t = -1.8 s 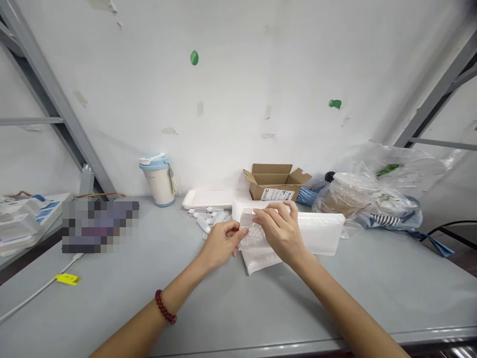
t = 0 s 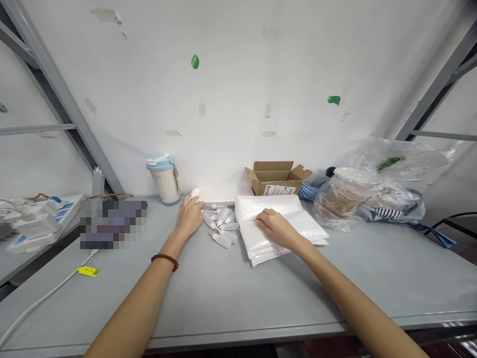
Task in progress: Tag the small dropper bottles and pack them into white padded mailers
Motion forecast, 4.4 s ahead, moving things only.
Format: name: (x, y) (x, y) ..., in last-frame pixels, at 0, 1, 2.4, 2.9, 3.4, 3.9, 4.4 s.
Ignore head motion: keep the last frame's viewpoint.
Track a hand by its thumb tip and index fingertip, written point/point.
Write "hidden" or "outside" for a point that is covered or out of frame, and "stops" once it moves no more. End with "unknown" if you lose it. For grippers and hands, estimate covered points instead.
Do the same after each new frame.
white padded mailer: (218, 196) (215, 192) (264, 213) (273, 217) (273, 214) stops
small clear dropper bottle: (221, 240) (221, 240) (221, 240) (221, 240) (223, 241) (226, 229) (235, 211)
left hand: (197, 210)/(205, 204) (191, 205)/(197, 192) (235, 214)/(235, 215) (242, 220)/(238, 227) (225, 242)/(227, 239) (229, 225)/(229, 220) (235, 216)/(229, 211)
right hand: (257, 221)/(256, 227) (258, 218)/(254, 217) (258, 225)/(249, 214) (255, 231)/(250, 206) (261, 220)/(256, 206) stops

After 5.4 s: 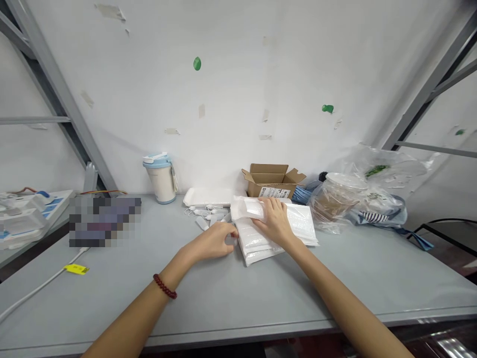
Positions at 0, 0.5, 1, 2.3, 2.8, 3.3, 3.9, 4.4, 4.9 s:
white padded mailer: (271, 216) (267, 214) (269, 215) (264, 211) (264, 211) (263, 211) (261, 213) stops
small clear dropper bottle: (230, 239) (227, 205) hidden hidden hidden hidden hidden hidden hidden
left hand: (230, 245)/(239, 242) (224, 203)/(221, 204) (231, 213)/(238, 212) (199, 207)/(203, 203) (197, 196)/(200, 194) (219, 205)/(222, 204) (227, 211)/(221, 204) (235, 217)/(233, 217) (241, 222)/(242, 222)
right hand: (255, 215)/(256, 200) (251, 218)/(252, 202) (247, 219)/(250, 205) (262, 214)/(259, 201) (262, 215)/(258, 201) (261, 216)/(258, 201) (260, 220)/(254, 205) (260, 219)/(255, 205) (264, 219)/(255, 207)

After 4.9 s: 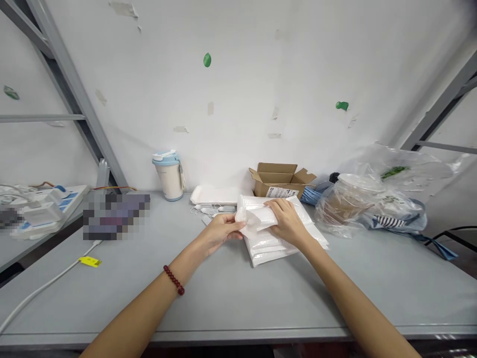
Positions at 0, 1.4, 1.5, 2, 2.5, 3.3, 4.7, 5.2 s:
white padded mailer: (271, 216) (272, 217) (274, 216) (294, 219) (278, 209) (271, 207) hidden (273, 201)
white padded mailer: (219, 195) (219, 195) (219, 195) (219, 195) (219, 195) (219, 195) (240, 194) (265, 205)
left hand: (250, 223)/(250, 223) (239, 205)/(239, 219) (236, 201)/(240, 214) (250, 219)/(252, 223) (245, 205)/(242, 209) (223, 197)/(222, 201) (232, 214)/(242, 206) (225, 203)/(226, 194)
right hand: (272, 220)/(264, 207) (271, 219)/(251, 214) (268, 219)/(252, 216) (268, 210)/(266, 207) (265, 217)/(267, 209) (274, 215)/(275, 204) (263, 211)/(281, 185) (275, 213)/(261, 200)

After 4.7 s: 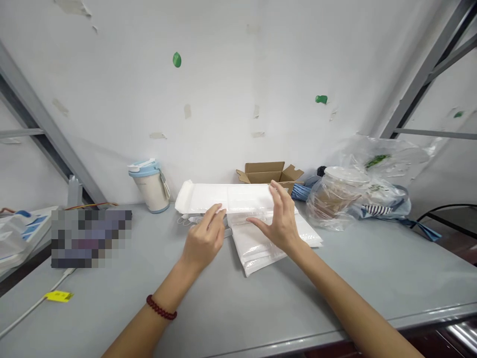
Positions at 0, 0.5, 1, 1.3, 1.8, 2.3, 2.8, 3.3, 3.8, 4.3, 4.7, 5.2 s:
white padded mailer: (226, 199) (254, 207) (264, 228) (263, 223) (274, 219) (273, 220) (271, 222) (272, 221) (273, 222) (272, 224) stops
small clear dropper bottle: (223, 234) (223, 234) (222, 235) (222, 236) (222, 238) (211, 218) (227, 212) hidden hidden hidden hidden hidden
small clear dropper bottle: hidden hidden hidden hidden hidden hidden (213, 240) (213, 229) (231, 227) hidden hidden hidden
left hand: (219, 222)/(229, 211) (210, 211)/(211, 201) (231, 226)/(230, 225) (225, 218)/(219, 232) (217, 246)/(215, 242) (211, 224)/(210, 230) (221, 214)/(225, 211) (220, 233)/(212, 234) (229, 231)/(227, 232) (233, 227)/(240, 223) (175, 213)/(184, 206) (179, 214)/(185, 200)
right hand: (252, 215)/(267, 186) (265, 215)/(250, 203) (247, 245)/(238, 209) (250, 233)/(243, 207) (259, 222)/(251, 207) (258, 224)/(249, 208) (256, 225)/(247, 210) (257, 225)/(249, 209) (257, 226)/(247, 211) stops

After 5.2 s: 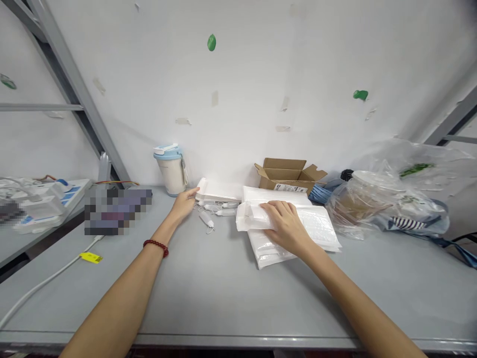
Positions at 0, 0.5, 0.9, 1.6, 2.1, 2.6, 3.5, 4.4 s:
white padded mailer: (285, 222) (285, 222) (286, 217) (290, 213) (289, 216) (288, 219) (284, 218) (288, 211)
small clear dropper bottle: (227, 212) (227, 212) (227, 212) (227, 212) (239, 220) (246, 209) hidden hidden
left hand: (195, 201)/(201, 188) (195, 200)/(200, 187) (231, 200)/(231, 199) (233, 211)/(237, 210) (242, 226)/(244, 218) (244, 209)/(247, 205) (258, 232)/(263, 234) (223, 199)/(227, 196)
right hand: (271, 225)/(261, 209) (271, 225)/(262, 208) (275, 220)/(266, 204) (280, 212)/(274, 197) (276, 217)/(269, 202) (272, 227)/(264, 207) (264, 229)/(258, 214) (279, 217)/(274, 199)

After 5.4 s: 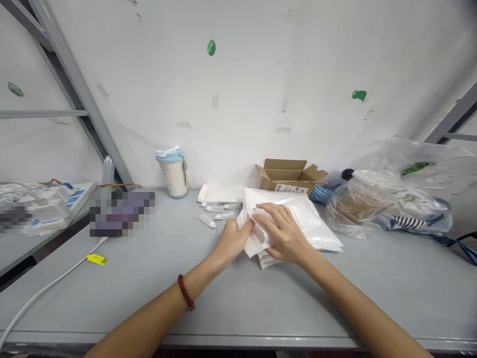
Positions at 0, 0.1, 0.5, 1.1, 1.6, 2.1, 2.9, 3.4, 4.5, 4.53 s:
white padded mailer: (277, 223) (276, 218) (276, 212) (293, 204) (288, 206) (294, 217) (292, 228) (293, 230) (293, 226) (293, 226)
left hand: (255, 221)/(251, 231) (249, 217)/(246, 229) (243, 205)/(236, 224) (263, 231)/(263, 239) (250, 222)/(258, 209) (254, 222)/(259, 220) (257, 218)/(255, 227) (265, 230)/(257, 241) (225, 202)/(225, 203) (224, 202)/(225, 203)
right hand: (265, 238)/(252, 218) (273, 229)/(257, 212) (274, 223)/(258, 207) (289, 208)/(272, 203) (279, 217)/(266, 212) (268, 217)/(265, 213) (274, 210)/(275, 216) (270, 213)/(270, 213) (271, 214)/(266, 204) (271, 214)/(266, 204)

